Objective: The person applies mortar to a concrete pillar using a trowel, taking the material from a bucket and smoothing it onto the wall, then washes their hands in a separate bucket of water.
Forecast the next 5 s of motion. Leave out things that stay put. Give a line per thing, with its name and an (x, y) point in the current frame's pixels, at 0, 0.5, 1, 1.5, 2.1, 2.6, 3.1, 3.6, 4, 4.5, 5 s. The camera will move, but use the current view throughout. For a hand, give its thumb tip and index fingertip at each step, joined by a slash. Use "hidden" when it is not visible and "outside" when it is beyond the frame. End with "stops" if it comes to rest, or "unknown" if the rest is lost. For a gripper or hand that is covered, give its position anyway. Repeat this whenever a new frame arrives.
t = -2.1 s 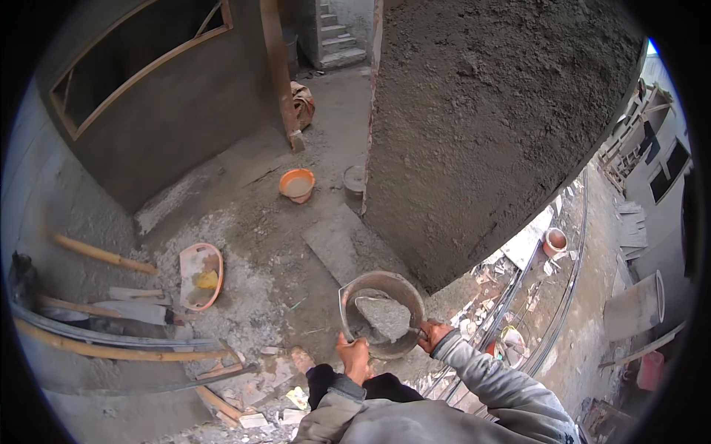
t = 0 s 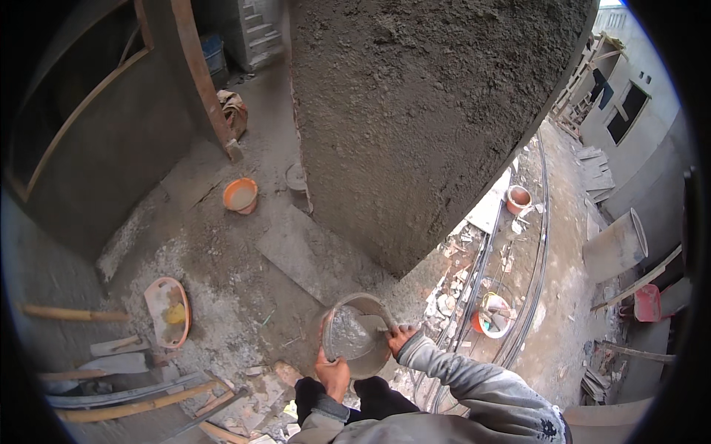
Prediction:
mortar-coated orange bucket: (355, 335) (345, 330) (351, 327) (355, 313) (362, 313) (341, 315) (333, 303) (306, 314) (284, 309) (275, 286) (328, 311)
steel trowel with wooden handle: (375, 327) (380, 343) (401, 310) (383, 325) (392, 304) (394, 281) (367, 298) (336, 311) (354, 250) (316, 307) (360, 304)
left hand: (340, 357)/(329, 342) (332, 358)/(320, 342) (335, 352)/(323, 336) (339, 346)/(326, 329) (343, 339)/(332, 319) (324, 341)/(312, 324) (326, 337)/(312, 313) (291, 344)/(279, 329) (269, 335)/(258, 319) (264, 321)/(250, 283) (300, 334)/(290, 317)
right hand: (395, 342)/(390, 330) (408, 346)/(406, 337) (430, 315)/(427, 309) (417, 339)/(412, 325) (411, 320)/(408, 314) (428, 279)/(425, 276) (391, 310)/(390, 303) (382, 313)/(377, 297) (402, 259)/(396, 240) (344, 322)/(342, 311) (416, 321)/(415, 300)

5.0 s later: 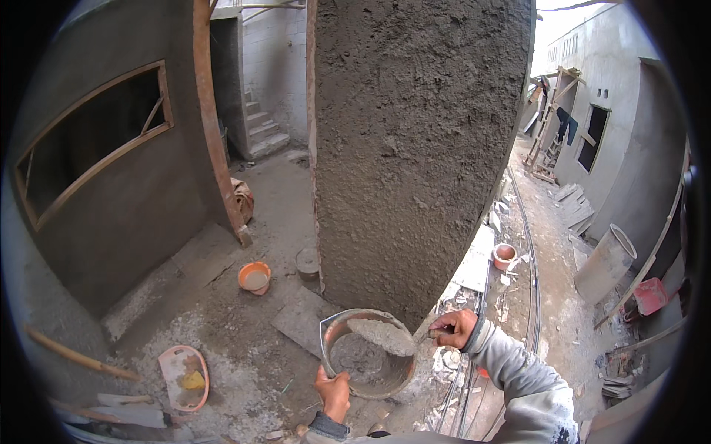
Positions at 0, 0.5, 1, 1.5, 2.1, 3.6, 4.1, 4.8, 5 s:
mortar-coated orange bucket: (368, 353) (368, 367) (373, 337) (353, 341) (314, 340) (293, 305) (312, 276) (279, 218) (290, 224)
steel trowel with wooden handle: (396, 339) (421, 331) (394, 338) (370, 338) (368, 317) (405, 206) (305, 314) (289, 249) (284, 244)
left hand: (346, 373)/(337, 361) (351, 367)/(346, 370) (366, 356)/(360, 360) (327, 362)/(318, 357) (293, 345)/(287, 337) (265, 314)/(263, 308) (284, 273)/(288, 263) (258, 220)/(252, 217) (263, 216)/(258, 214)
right hand: (438, 343)/(434, 330) (451, 328)/(447, 320) (414, 352)/(412, 346) (413, 343)/(406, 330) (395, 323)/(398, 313) (430, 236)/(435, 236) (320, 337)/(317, 319) (289, 261)/(288, 264) (286, 267)/(284, 262)

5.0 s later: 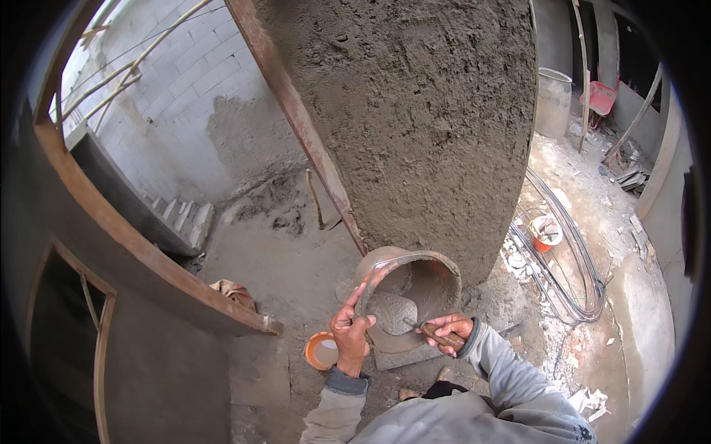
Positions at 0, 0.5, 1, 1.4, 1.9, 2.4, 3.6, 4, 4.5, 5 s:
mortar-coated orange bucket: (407, 297) (379, 305) (335, 299) (359, 303) (381, 282) (387, 269) (285, 294) (292, 322) (318, 317) (369, 334)
steel trowel with wooden handle: (404, 319) (492, 260) (562, 182) (383, 309) (383, 319) (394, 297) (378, 320) outside (406, 404) (456, 357)
left hand: (367, 319)/(359, 323) (346, 316)/(344, 316) (299, 317)/(302, 311) (329, 308)/(325, 309) (354, 293)/(341, 298) (348, 293)/(341, 293) (262, 293)/(263, 295) (274, 313)/(275, 318) (302, 314)/(298, 318) (358, 328)/(350, 331)
right hand: (440, 334)/(421, 332) (495, 321)/(486, 290) (516, 193)/(542, 193) (389, 339)/(391, 320) (401, 345)/(402, 321) (424, 313)/(406, 311) (370, 355)/(383, 340) outside (397, 421)/(402, 429) (450, 374)/(457, 374)

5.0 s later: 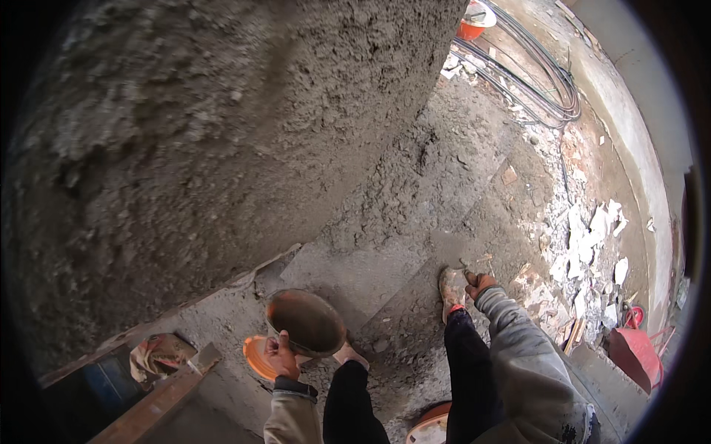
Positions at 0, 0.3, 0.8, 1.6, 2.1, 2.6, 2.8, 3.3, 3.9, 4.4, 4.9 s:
mortar-coated orange bucket: (304, 323) (323, 283) (327, 280) (337, 277) (337, 278) (344, 275) (339, 283) (340, 275) (327, 276) (331, 274) (328, 279)
steel trowel with wooden handle: (455, 255) (436, 235) (399, 228) (455, 166) (435, 207) (360, 268) (407, 235) (364, 291) (362, 247) (454, 213) (375, 260)
left hand: (281, 331)/(277, 343) (303, 291)/(300, 302) (305, 287)/(301, 293) (315, 283)/(310, 279) (314, 282)/(316, 292) (317, 285)/(320, 294) (326, 292)/(313, 287) (317, 275)/(315, 278) (304, 276)/(304, 292) (313, 274)/(307, 272) (306, 278)/(309, 291)
right hand: (465, 291)/(472, 281) (440, 256)/(447, 250) (419, 247)/(418, 236) (461, 200)/(468, 194) (446, 226)/(451, 218) (401, 278)/(398, 266) (431, 272)/(433, 261) (406, 294)/(401, 282) (401, 249)/(395, 245) (452, 259)/(456, 251) (408, 286)/(409, 278)

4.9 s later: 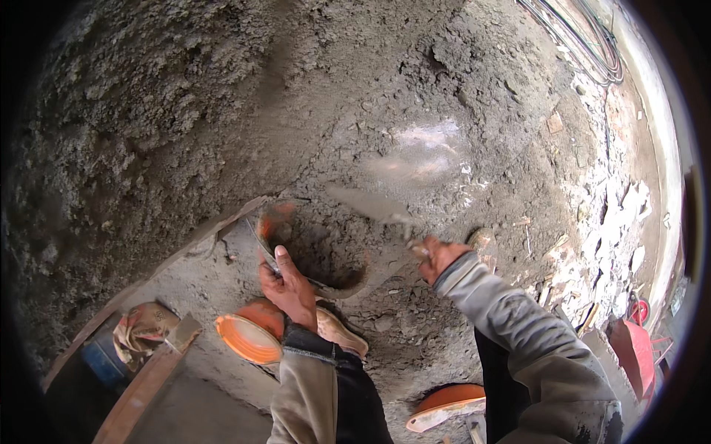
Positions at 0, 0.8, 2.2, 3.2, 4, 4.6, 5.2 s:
mortar-coated orange bucket: (313, 245) (317, 242) (282, 302) (295, 296) (400, 198) (385, 216) (387, 219)
steel trowel with wooden handle: (387, 213) (478, 191) (390, 230) (517, 96) (553, 149) (517, 77) (455, 192)
left hand: (279, 246)/(285, 264) (287, 237)/(287, 243) (252, 318)/(249, 309) (259, 341)/(269, 347) (342, 274)/(339, 298) (356, 254)/(347, 248) (345, 257)/(334, 259)
right hand: (433, 257)/(434, 242) (467, 252)/(476, 242) (424, 264)/(426, 254) (526, 132)/(519, 143) (541, 169)/(537, 173) (521, 112)/(526, 102) (505, 228)/(497, 200)

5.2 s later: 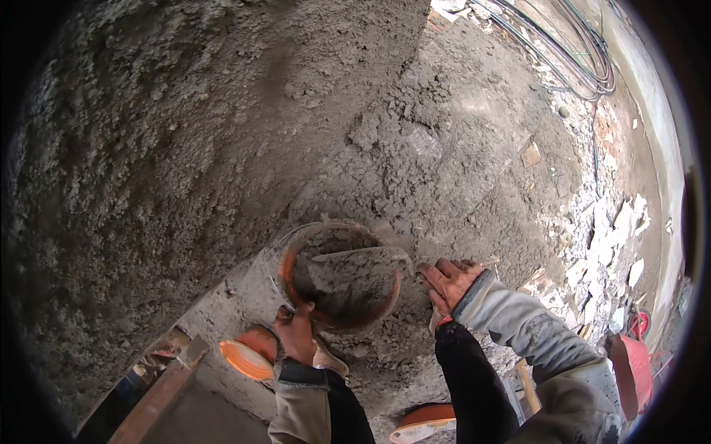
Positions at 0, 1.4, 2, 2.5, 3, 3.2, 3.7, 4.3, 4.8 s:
mortar-coated orange bucket: (339, 275) (311, 299) (311, 299) (311, 299) (311, 299) (311, 299) (335, 282) (326, 280) (325, 293)
steel trowel with wooden handle: (380, 264) (354, 351) (335, 321) (287, 356) (287, 356) (287, 356) (350, 296) (320, 341) (335, 305)
left hand: (303, 307)/(295, 309) (276, 342)/(274, 333) (284, 381)/(287, 380) (261, 356)/(264, 355) (255, 353)/(257, 351) (266, 364)/(272, 349) (305, 304)/(313, 298) (296, 308)/(306, 308) (272, 337)/(278, 331)
right hand: (437, 287)/(431, 261) (405, 376)/(399, 353) (392, 354)/(376, 331) (282, 376)/(280, 367) (264, 347)/(258, 349) (290, 352)/(282, 343) (396, 340)/(397, 313) (354, 357)/(362, 357) (382, 345)/(372, 315)

